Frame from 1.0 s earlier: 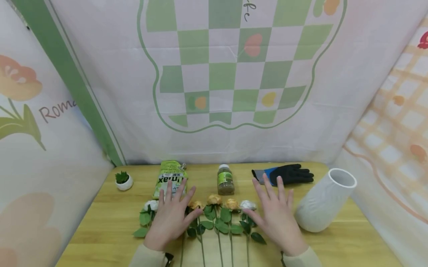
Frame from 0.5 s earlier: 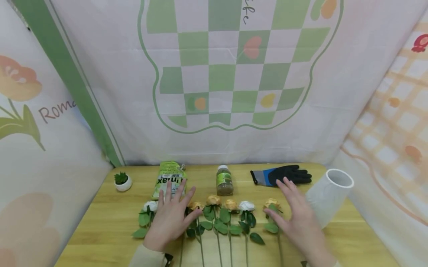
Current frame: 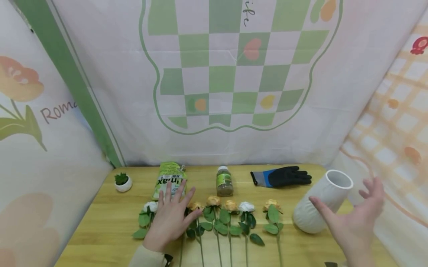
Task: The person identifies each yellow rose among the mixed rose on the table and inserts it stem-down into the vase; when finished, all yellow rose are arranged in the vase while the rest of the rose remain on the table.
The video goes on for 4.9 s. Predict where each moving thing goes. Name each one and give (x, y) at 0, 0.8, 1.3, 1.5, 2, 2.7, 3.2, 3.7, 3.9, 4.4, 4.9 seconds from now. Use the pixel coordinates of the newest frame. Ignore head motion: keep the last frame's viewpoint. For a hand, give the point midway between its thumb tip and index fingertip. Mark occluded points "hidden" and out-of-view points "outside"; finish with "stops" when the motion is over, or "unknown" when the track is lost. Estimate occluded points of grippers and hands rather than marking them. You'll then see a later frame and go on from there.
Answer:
yellow rose: hidden (184, 203) (184, 203) (184, 204) (188, 203) (193, 188) (238, 147) (309, 88) (333, 76) (367, 68) (357, 91)
left hand: (207, 199) (199, 218) (199, 234) (200, 234) (203, 237) (207, 225) (243, 187) (317, 143) (340, 134) (374, 130) (361, 145)
right hand: (349, 187) (330, 192) stops

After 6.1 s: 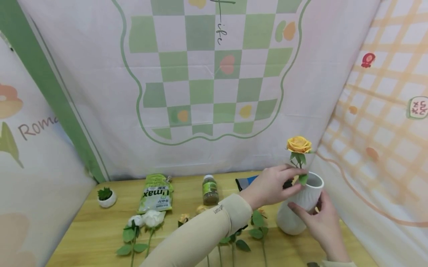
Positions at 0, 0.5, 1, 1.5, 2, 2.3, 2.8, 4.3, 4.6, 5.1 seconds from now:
yellow rose: (299, 145) (314, 152) (324, 163) (329, 162) stops
left hand: (314, 179) (317, 183) (313, 188) (284, 190) (248, 203) (228, 214) (209, 229) (202, 251) (204, 255) (200, 258)

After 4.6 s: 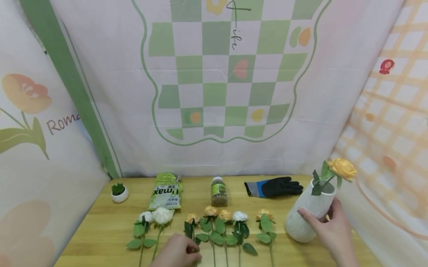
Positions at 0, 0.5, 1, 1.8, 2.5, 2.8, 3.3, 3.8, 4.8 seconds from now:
yellow rose: (192, 219) (190, 218) (196, 217) (190, 205) (207, 173) (222, 159) (251, 141) (280, 114) (303, 93)
left hand: (210, 255) (206, 259) (205, 256) (208, 242) (224, 211) (239, 198) (267, 181) (298, 158) (333, 136)

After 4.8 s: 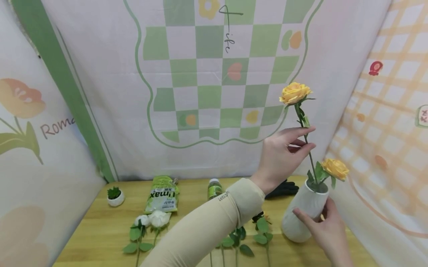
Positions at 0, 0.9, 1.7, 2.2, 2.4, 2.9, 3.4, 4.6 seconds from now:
yellow rose: (295, 94) (305, 109) (300, 144) (302, 152) (301, 155) (305, 156) stops
left hand: (324, 136) (327, 150) (319, 179) (315, 187) (311, 188) (276, 192) (240, 202) (215, 240)

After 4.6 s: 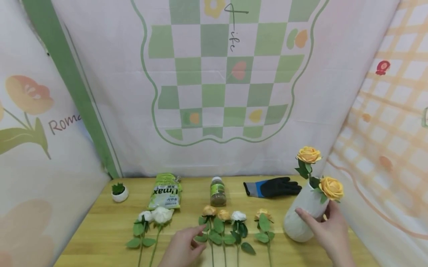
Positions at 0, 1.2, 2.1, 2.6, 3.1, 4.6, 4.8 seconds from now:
yellow rose: (209, 211) (209, 211) (207, 205) (209, 207) (208, 207) (213, 173) (221, 163)
left hand: (217, 237) (226, 254) (225, 249) (218, 248) (225, 248) (227, 215) (235, 207)

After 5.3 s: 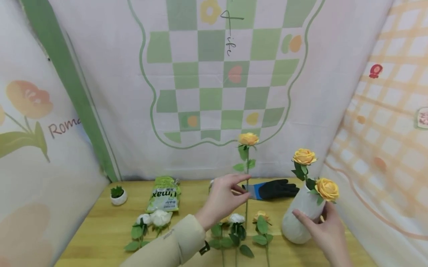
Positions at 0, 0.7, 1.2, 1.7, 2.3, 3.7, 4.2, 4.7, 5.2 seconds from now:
yellow rose: (248, 139) (271, 101) (295, 93) (311, 105) (312, 121) (302, 153) (313, 175) stops
left hand: (261, 185) (288, 152) (316, 147) (328, 154) (328, 164) (320, 188) (302, 192) (271, 205) (240, 225)

